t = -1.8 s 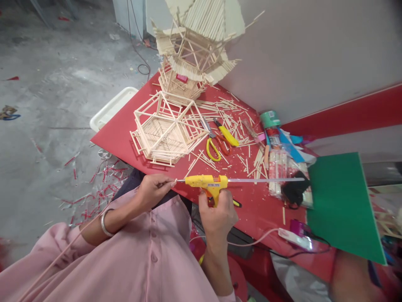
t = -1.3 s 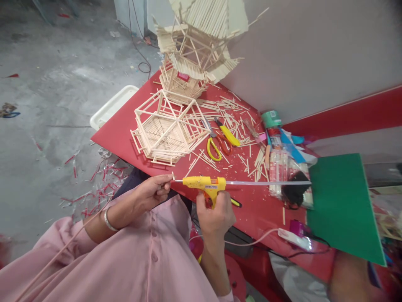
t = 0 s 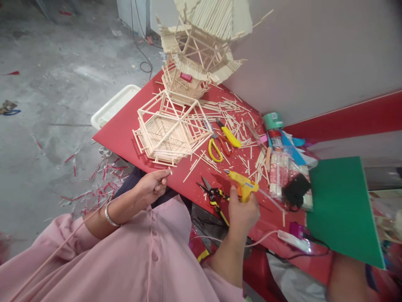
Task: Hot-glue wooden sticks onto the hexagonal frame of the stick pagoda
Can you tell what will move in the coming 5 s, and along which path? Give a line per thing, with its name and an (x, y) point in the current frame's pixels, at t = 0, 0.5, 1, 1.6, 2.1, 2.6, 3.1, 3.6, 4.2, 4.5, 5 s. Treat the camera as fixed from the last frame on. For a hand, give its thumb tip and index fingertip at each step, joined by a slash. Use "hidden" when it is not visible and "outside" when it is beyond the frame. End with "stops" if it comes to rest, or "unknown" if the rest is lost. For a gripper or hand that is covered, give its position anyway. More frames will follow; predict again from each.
yellow hot glue gun: (243, 184) (235, 180) stops
short wooden stick: (170, 171) (173, 168) (173, 165) stops
left hand: (170, 170)/(165, 177) (174, 168)/(166, 173) (172, 172)/(165, 170) (170, 172)/(165, 169) stops
right hand: (233, 186)/(241, 192) (231, 184)/(242, 187) (170, 192)/(169, 185) (176, 180)/(172, 187) (175, 180)/(172, 186) (174, 179)/(172, 185) (175, 179)/(171, 185) (174, 179)/(171, 185) (174, 179)/(171, 185) (176, 179)/(172, 174) (176, 176)/(173, 167)

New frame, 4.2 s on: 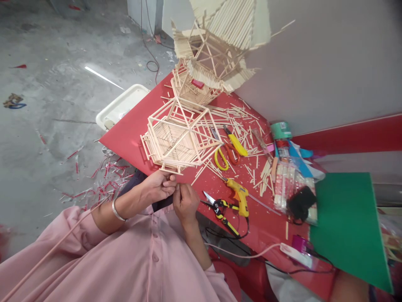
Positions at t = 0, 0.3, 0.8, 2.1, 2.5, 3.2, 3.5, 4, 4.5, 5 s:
right hand: (179, 186)/(175, 192) (181, 186)/(177, 182) (181, 184)/(179, 174) (181, 185)/(178, 173) stops

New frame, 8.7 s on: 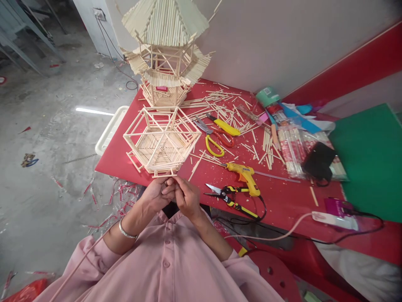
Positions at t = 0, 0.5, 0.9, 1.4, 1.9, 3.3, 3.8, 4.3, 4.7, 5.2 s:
yellow hot glue gun: (244, 174) (244, 174) (244, 174) (244, 174) (244, 174) (246, 171) (270, 174) (258, 174) (233, 172) (273, 202)
hexagonal wooden stick frame: (161, 141) (161, 141) (161, 141) (161, 141) (161, 141) (161, 141) (161, 141) (161, 144) (161, 142) (153, 143)
left hand: (172, 174)/(167, 180) (172, 175)/(168, 180) (172, 175)/(168, 179) (170, 177)/(169, 184) (173, 179)/(171, 182) (135, 174)/(136, 170) (141, 157)/(142, 151) (144, 155)/(141, 151) (146, 164)/(141, 158) (142, 162)/(138, 153)
right hand: (180, 187)/(170, 176) (180, 186)/(170, 176) (180, 187)/(170, 176) (180, 185)/(172, 180) (198, 198)/(191, 188) (247, 181)/(250, 183) (262, 188)/(268, 188) (242, 186)/(252, 182) (225, 188)/(228, 184) (236, 214)/(252, 209)

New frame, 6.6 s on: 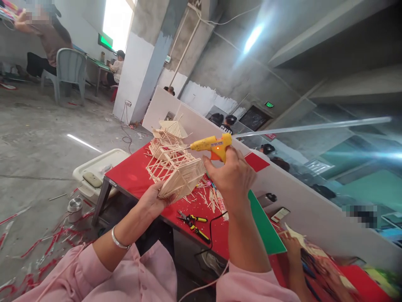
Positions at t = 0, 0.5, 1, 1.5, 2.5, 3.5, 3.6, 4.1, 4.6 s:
yellow hot glue gun: (214, 146) (202, 136) (198, 136) (196, 140) (200, 138) (206, 149) (205, 150) (203, 148) (194, 148)
hexagonal wooden stick frame: (176, 172) (170, 170) (167, 171) (165, 170) (167, 169) (164, 168) (164, 167) (163, 167) (168, 171)
left hand: (169, 182)/(172, 178) (165, 181)/(166, 178) (162, 183)/(162, 180) (160, 182)/(161, 180) (162, 182)/(161, 183) stops
right hand: (207, 155)/(222, 148) (202, 147)/(212, 137) (201, 146)/(208, 135) (200, 149)/(206, 142) (203, 147)/(210, 139) (210, 156)/(217, 146) (210, 158)/(216, 148) (206, 156)/(214, 148) (199, 157)/(204, 147)

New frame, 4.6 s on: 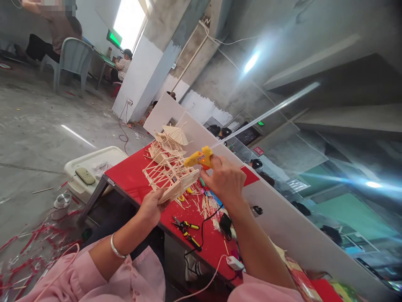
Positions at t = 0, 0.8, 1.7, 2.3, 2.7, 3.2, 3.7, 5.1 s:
yellow hot glue gun: (200, 158) (210, 159) (212, 160) (204, 168) (202, 175) (210, 171) (207, 171) (216, 159)
hexagonal wooden stick frame: (171, 176) (168, 172) (167, 169) (166, 170) (165, 169) (169, 170) (169, 169) (170, 174)
right hand: (205, 166)/(210, 158) (212, 167)/(219, 160) (213, 168)/(220, 163) (205, 175)/(213, 170) (205, 179)/(211, 175) (212, 176)/(219, 176) (211, 176)/(215, 168) (215, 167)/(222, 165)

